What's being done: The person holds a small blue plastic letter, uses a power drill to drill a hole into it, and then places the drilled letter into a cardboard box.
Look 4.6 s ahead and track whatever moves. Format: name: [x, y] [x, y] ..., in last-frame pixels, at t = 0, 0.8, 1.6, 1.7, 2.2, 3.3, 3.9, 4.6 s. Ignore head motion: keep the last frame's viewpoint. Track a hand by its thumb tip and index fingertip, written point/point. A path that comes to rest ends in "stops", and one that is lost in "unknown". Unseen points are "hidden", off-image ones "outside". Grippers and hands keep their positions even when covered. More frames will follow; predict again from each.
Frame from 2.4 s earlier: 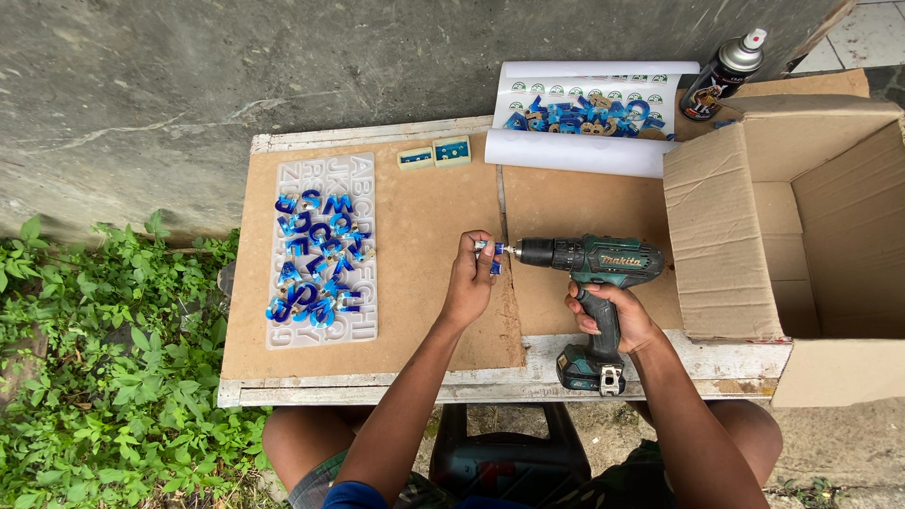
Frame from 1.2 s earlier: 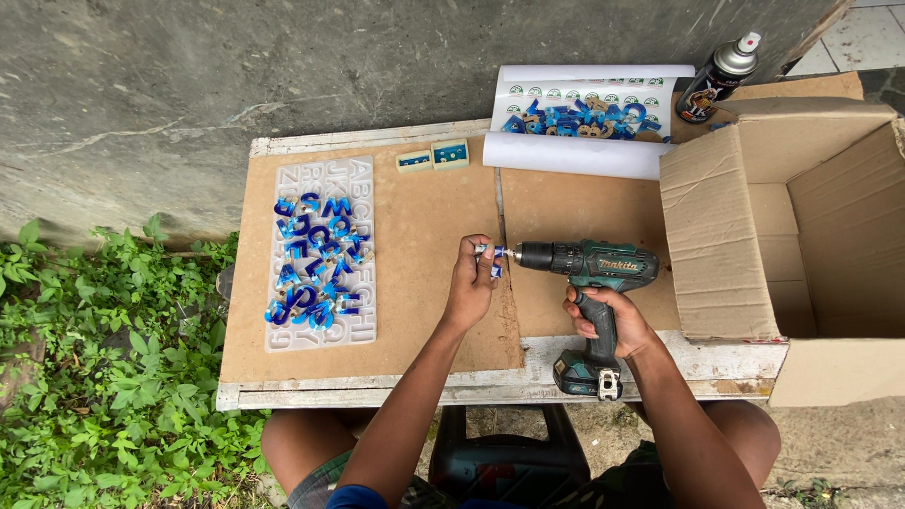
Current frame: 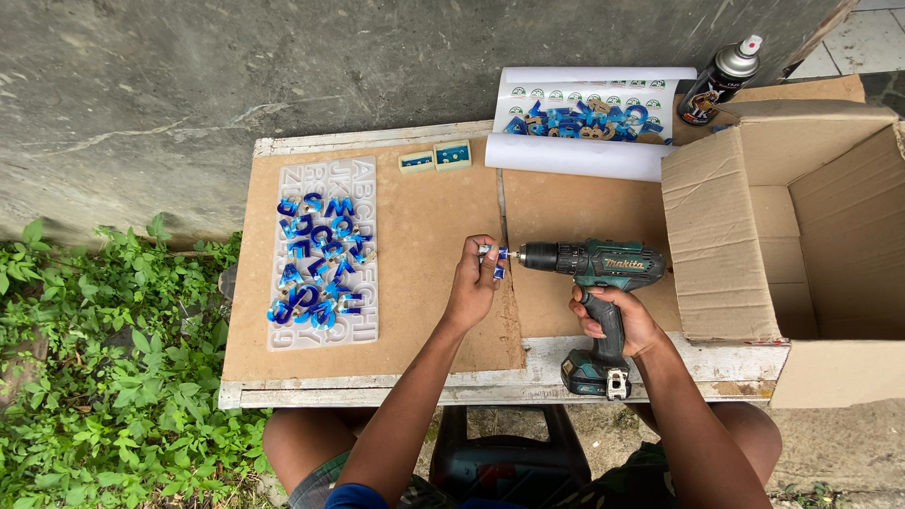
teal and black cordless drill: [602, 277] [601, 278] [600, 278] [602, 278] [600, 278] [599, 277] [598, 263] [592, 261]
left hand: [491, 249]/[495, 245] [490, 248]/[492, 243] [489, 249]/[491, 244] [488, 249]/[491, 244] [488, 249]/[491, 245] [487, 249]/[490, 243] [477, 234]/[491, 240] [520, 278]/[508, 248]
right hand: [595, 291]/[577, 295] [592, 291]/[574, 295] [592, 291]/[574, 295] [592, 291]/[574, 295] [591, 290]/[573, 294] [592, 289]/[569, 294] [591, 271]/[567, 272] [585, 270]/[562, 271]

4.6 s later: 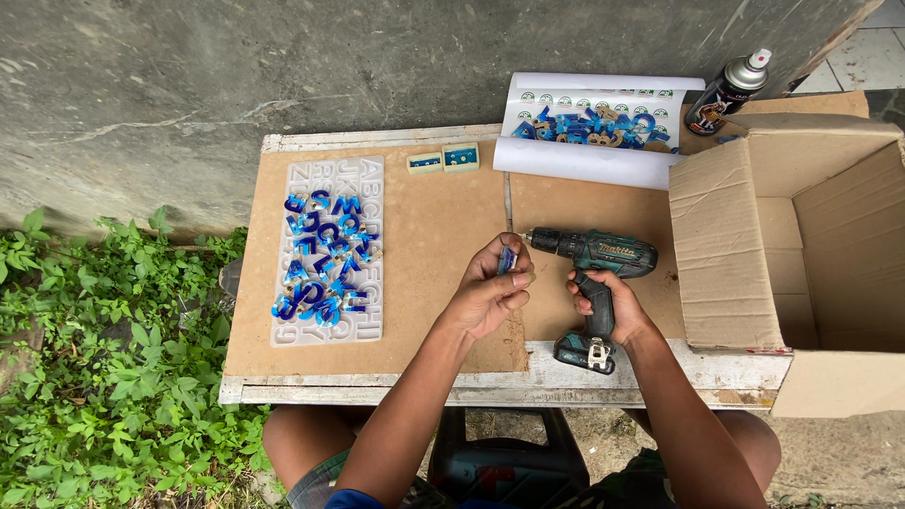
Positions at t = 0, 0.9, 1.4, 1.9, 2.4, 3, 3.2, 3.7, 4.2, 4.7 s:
teal and black cordless drill: [597, 266] [598, 268] [611, 290] stops
left hand: [529, 280]/[517, 249] [482, 230]/[517, 245] [485, 228]/[494, 239] [490, 233]/[502, 245] stops
right hand: [590, 274]/[567, 275] [592, 276]/[568, 277] [606, 306]/[580, 303] [604, 313]/[577, 308] [604, 310]/[577, 307] [602, 308]/[576, 304] [601, 303]/[577, 302] stops

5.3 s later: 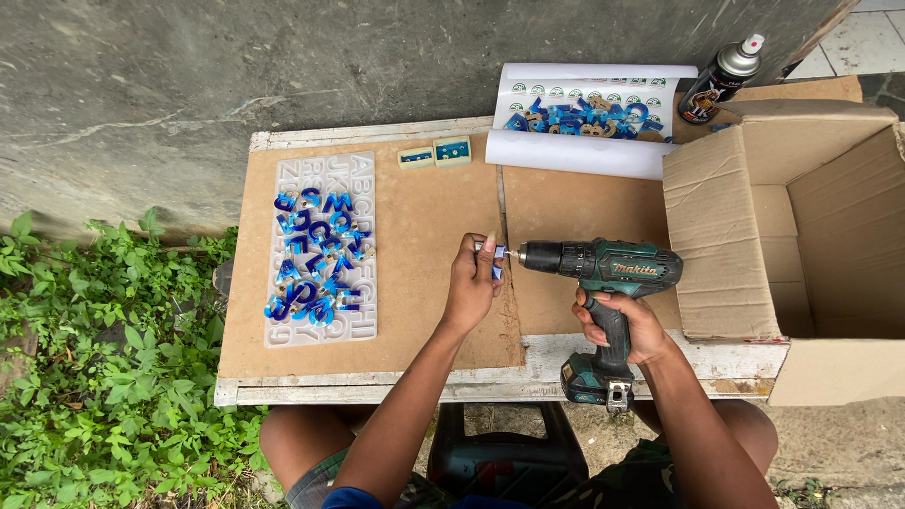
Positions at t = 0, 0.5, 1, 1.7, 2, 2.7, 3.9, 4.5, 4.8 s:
small blue plastic letter: [496, 259] [495, 260] [495, 260] [486, 261] [476, 252] [490, 260] stops
left hand: [490, 239]/[498, 249] [491, 239]/[496, 250] [488, 239]/[495, 251] [479, 232]/[492, 251] [503, 245]/[490, 252] [513, 281]/[498, 257] [486, 238]/[494, 244] stops

